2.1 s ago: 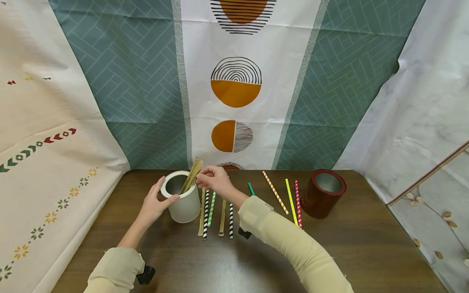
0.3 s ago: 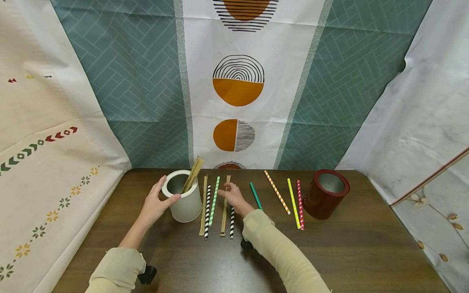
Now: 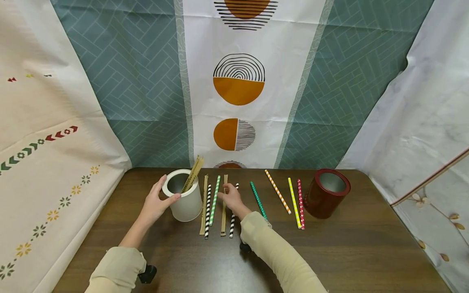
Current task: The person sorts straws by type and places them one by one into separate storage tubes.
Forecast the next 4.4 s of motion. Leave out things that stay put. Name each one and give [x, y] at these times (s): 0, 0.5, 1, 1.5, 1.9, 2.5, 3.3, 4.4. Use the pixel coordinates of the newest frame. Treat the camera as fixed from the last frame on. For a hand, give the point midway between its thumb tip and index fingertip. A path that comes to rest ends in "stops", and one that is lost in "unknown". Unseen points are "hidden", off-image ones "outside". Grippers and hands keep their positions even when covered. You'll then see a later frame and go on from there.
brown paper-wrapped straw: [224, 205] [224, 205] [224, 205] [229, 210] [231, 212] [235, 215] [239, 202] [223, 157]
right hand: [218, 189] [221, 192] [222, 196] [222, 202] [224, 202] [227, 205] [229, 190] [223, 145]

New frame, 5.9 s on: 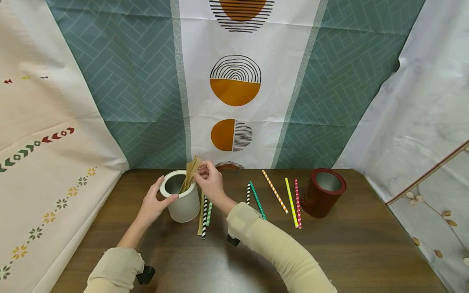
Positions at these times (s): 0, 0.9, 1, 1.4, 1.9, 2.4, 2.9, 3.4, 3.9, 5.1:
brown paper-wrapped straw: [202, 206] [202, 206] [202, 206] [202, 206] [202, 205] [202, 207] [205, 213] [205, 215] [205, 216] [212, 218]
right hand: [193, 171] [202, 184] [201, 187] [199, 200] [196, 211] [197, 216] [199, 221] [200, 202] [199, 200] [205, 208]

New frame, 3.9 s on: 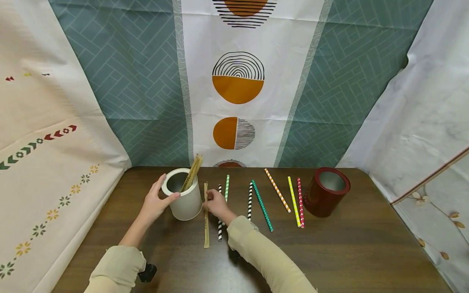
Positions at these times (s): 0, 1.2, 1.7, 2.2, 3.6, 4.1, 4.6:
brown paper-wrapped straw: [207, 214] [213, 216] [219, 217] [219, 209] [207, 158] [201, 166] [193, 177]
right hand: [201, 199] [207, 206] [212, 206] [216, 197] [210, 152] [199, 164] [200, 179]

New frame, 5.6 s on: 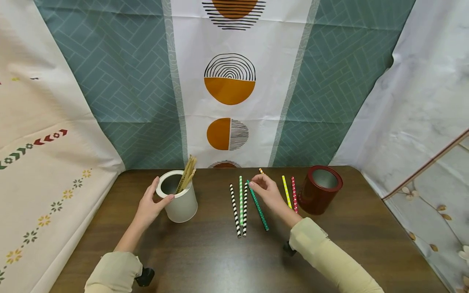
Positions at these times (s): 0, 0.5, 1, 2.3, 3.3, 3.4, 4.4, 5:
left hand: [162, 186] [157, 195] [177, 213] [213, 225] [229, 200] [230, 199] [232, 194] [229, 199]
right hand: [249, 182] [279, 179] [303, 175] [331, 179] stops

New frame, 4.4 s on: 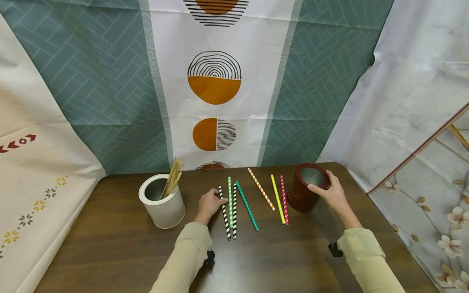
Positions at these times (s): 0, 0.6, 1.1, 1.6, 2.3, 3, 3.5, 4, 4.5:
black and white striped straw: [224, 212] [221, 216] [215, 220] [230, 201] [263, 161] [286, 159] [295, 166] [303, 172] [303, 177]
left hand: [220, 196] [218, 202] [214, 202] [225, 181] [249, 151] [275, 152] [290, 160] [298, 167] [293, 171]

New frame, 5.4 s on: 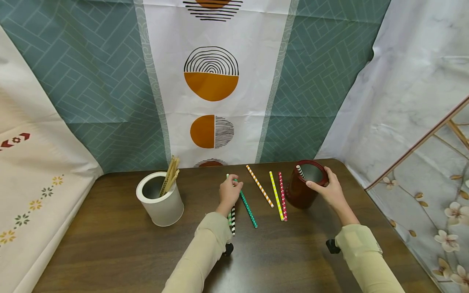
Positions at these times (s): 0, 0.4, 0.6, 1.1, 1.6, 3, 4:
light green patterned straw: [229, 201] [229, 201] [229, 201] [223, 201] [223, 202] [225, 200] [257, 176]
left hand: [238, 180] [227, 185] [226, 188] [225, 194] [225, 195] [228, 189] [252, 163]

